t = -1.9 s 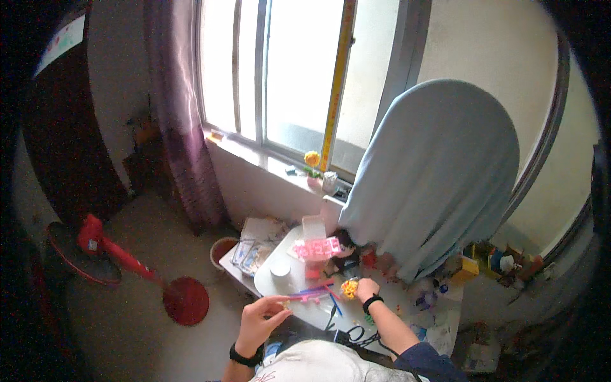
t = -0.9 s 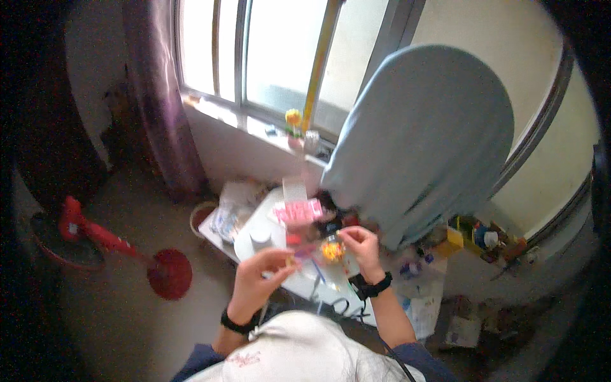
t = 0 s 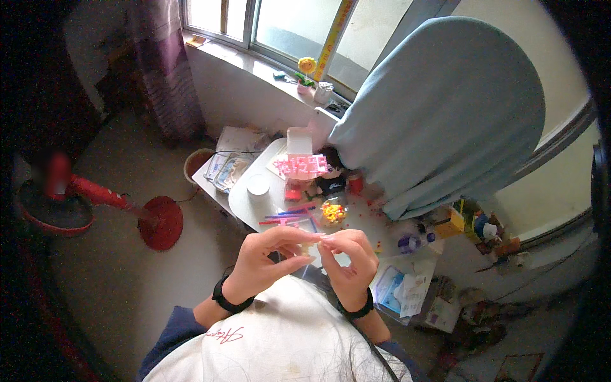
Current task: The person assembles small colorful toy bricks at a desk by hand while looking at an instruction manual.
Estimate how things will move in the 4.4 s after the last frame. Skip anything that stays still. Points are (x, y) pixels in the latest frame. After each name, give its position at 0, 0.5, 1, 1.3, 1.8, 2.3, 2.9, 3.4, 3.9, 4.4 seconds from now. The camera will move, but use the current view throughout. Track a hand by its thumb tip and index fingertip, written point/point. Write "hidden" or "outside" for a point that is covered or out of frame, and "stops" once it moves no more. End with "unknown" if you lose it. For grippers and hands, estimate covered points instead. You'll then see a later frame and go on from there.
pale yellow toy brick assembly: (305, 249) (301, 253) (308, 252) (308, 254) (305, 256) (307, 256) (304, 259) (307, 268) (310, 276) (308, 276)
tiny pale yellow toy brick: (320, 242) (323, 253) (317, 251) (317, 253) (313, 256) (316, 256) (311, 257) (311, 262) (315, 274) hidden
left hand: (309, 259)/(313, 236) (302, 261)/(301, 238) (313, 265)/(309, 241) (312, 269)/(309, 244) (312, 276)/(306, 249) stops
right hand: (325, 247)/(329, 242) (324, 259)/(329, 253) (323, 258)/(324, 250) (321, 259)/(322, 248) (314, 263)/(318, 252) (317, 260)/(319, 254) (314, 263)/(316, 252) (316, 269)/(317, 257) (320, 279)/(322, 271) (320, 281)/(320, 271)

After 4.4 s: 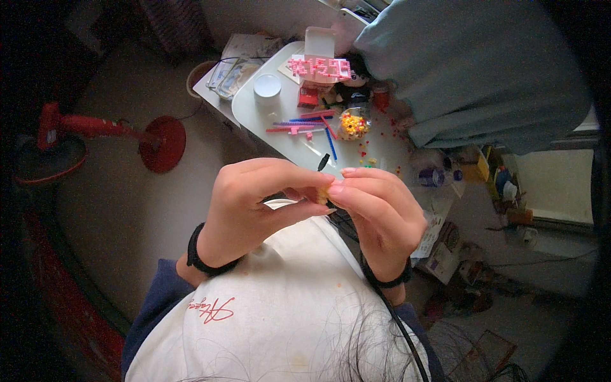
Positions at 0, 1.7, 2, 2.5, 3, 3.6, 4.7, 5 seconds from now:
pale yellow toy brick assembly: (323, 196) (315, 189) (315, 187) (315, 184) (303, 191) (300, 193) (314, 200) (345, 196)
tiny pale yellow toy brick: hidden (322, 189) (321, 187) (322, 184) (315, 189) (309, 192) (323, 197) (358, 194)
left hand: (325, 218)/(330, 183) (317, 212)/(322, 173) unknown
right hand: (338, 205)/(341, 189) (326, 198)/(330, 182) (324, 193)/(331, 176) (323, 193)/(332, 174) (314, 196)/(323, 179) (310, 196)/(317, 181) (327, 208)/(334, 191) (358, 203)/(369, 187)

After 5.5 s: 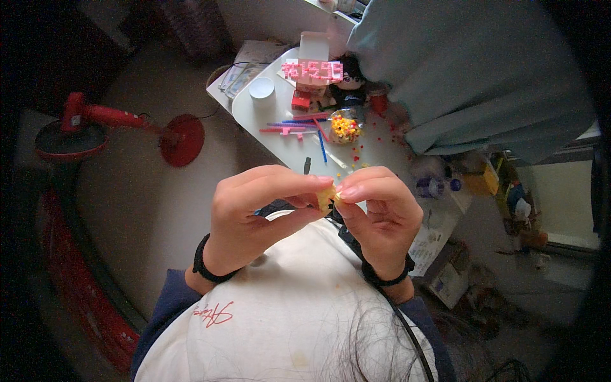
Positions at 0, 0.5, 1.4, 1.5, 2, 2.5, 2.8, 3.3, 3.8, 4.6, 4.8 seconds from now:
pale yellow toy brick assembly: (324, 200) (336, 192) (330, 210) (335, 211) (348, 212) (349, 212) (349, 213) (352, 210) (350, 208) (340, 210) (338, 208)
tiny pale yellow toy brick: (339, 196) (348, 187) (339, 208) (344, 208) (360, 210) (357, 205) (358, 208) (360, 207) (356, 205) (348, 205) (346, 205)
left hand: (316, 215)/(330, 180) (330, 208)/(348, 173) (327, 224)/(335, 193) (335, 229)/(335, 198) (347, 228)/(353, 196) unknown
right hand: (335, 206)/(346, 191) (350, 195)/(358, 182) (341, 213)/(346, 198) (344, 214)/(351, 199) (361, 214)/(369, 200) (358, 212)/(364, 199) (358, 214)/(365, 200) (359, 211)/(366, 200) (357, 211)/(364, 199) (349, 211)/(355, 199) (345, 211)/(352, 198)

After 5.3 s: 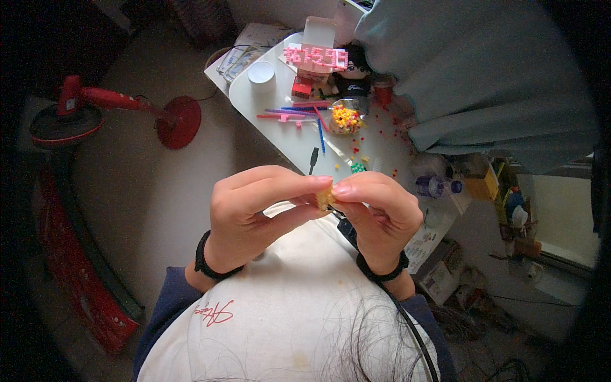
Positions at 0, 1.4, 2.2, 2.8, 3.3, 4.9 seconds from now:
pale yellow toy brick assembly: hidden (237, 226) (198, 222) (181, 225) (183, 229) (181, 215)
tiny pale yellow toy brick: (331, 197) hidden (207, 219) (208, 236) (195, 234) (188, 212)
right hand: (331, 205)/(339, 190) (243, 230)/(245, 220) (210, 229)/(207, 214) (210, 236)/(204, 233) (199, 239)/(191, 224) (196, 222)/(187, 206)

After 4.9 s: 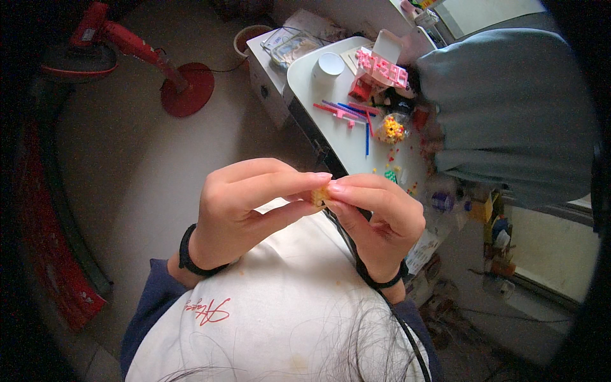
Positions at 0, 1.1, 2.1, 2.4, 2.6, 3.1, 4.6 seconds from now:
pale yellow toy brick assembly: (319, 196) hidden (312, 207) (317, 209) (321, 211) (319, 213) (344, 191)
tiny pale yellow toy brick: (327, 194) (327, 203) (322, 201) (325, 206) (329, 206) (326, 209) hidden
right hand: (329, 206)/(336, 187) (328, 213)/(336, 199) (324, 210)/(329, 195) (328, 215)/(333, 200) (333, 215)/(338, 201) (331, 214)/(336, 200) (348, 198)/(343, 192)

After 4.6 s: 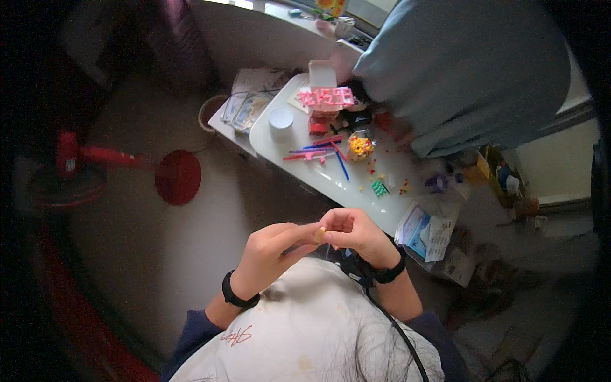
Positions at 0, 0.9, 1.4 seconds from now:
left hand: (314, 249)/(321, 227) (281, 170)/(275, 163) (229, 270)/(234, 277)
right hand: (325, 238)/(322, 233) (390, 183)/(387, 187) (349, 161)/(347, 165)

